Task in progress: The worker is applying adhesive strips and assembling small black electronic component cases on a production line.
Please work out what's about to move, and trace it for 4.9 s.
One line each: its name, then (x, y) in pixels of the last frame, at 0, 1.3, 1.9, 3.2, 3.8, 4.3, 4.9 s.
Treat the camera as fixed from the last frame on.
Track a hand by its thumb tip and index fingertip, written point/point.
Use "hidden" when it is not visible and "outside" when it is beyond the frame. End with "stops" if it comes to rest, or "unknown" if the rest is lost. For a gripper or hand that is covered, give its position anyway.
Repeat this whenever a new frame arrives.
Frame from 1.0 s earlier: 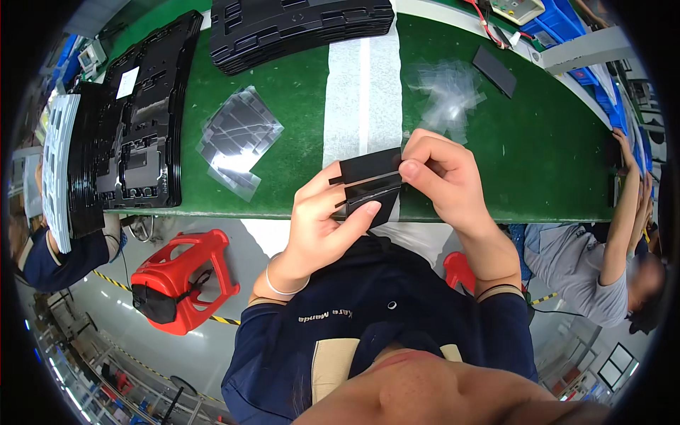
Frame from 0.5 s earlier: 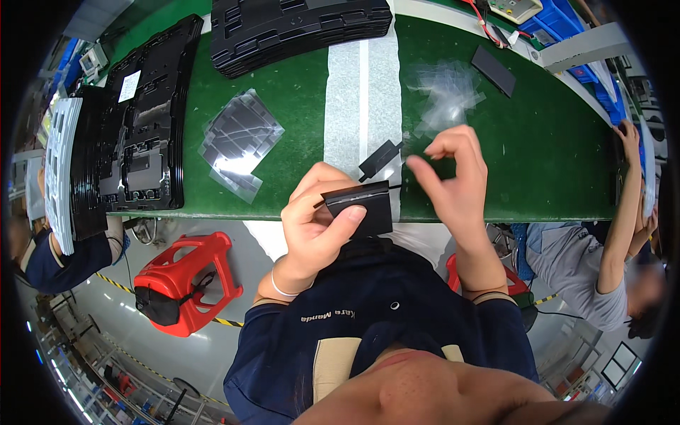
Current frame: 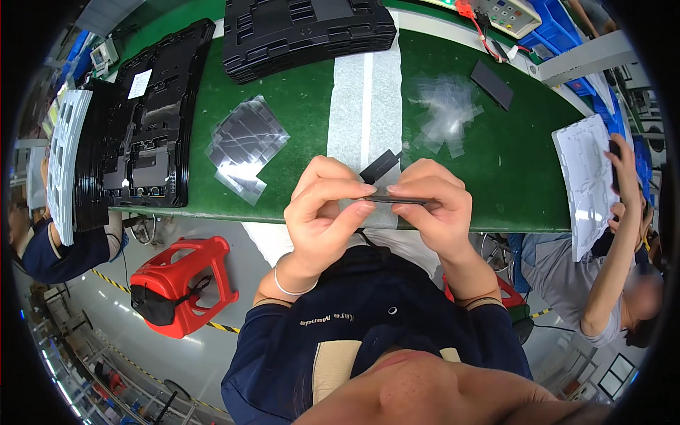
flat black rectangular battery case: (391, 200) (386, 192) (385, 198) (382, 196) (384, 202) (381, 195) (369, 184)
left hand: (373, 205)/(366, 191) (387, 204)/(389, 180) (382, 200)/(388, 181) (373, 200)/(397, 203) (385, 209)/(395, 213) (380, 199)/(396, 204) (363, 186)/(384, 185)
right hand: (390, 210)/(392, 192) (403, 193)/(418, 180) (402, 202)/(406, 180) (406, 205)/(422, 170) (397, 182)/(400, 176) (404, 147)/(390, 169) (394, 147)/(395, 168)

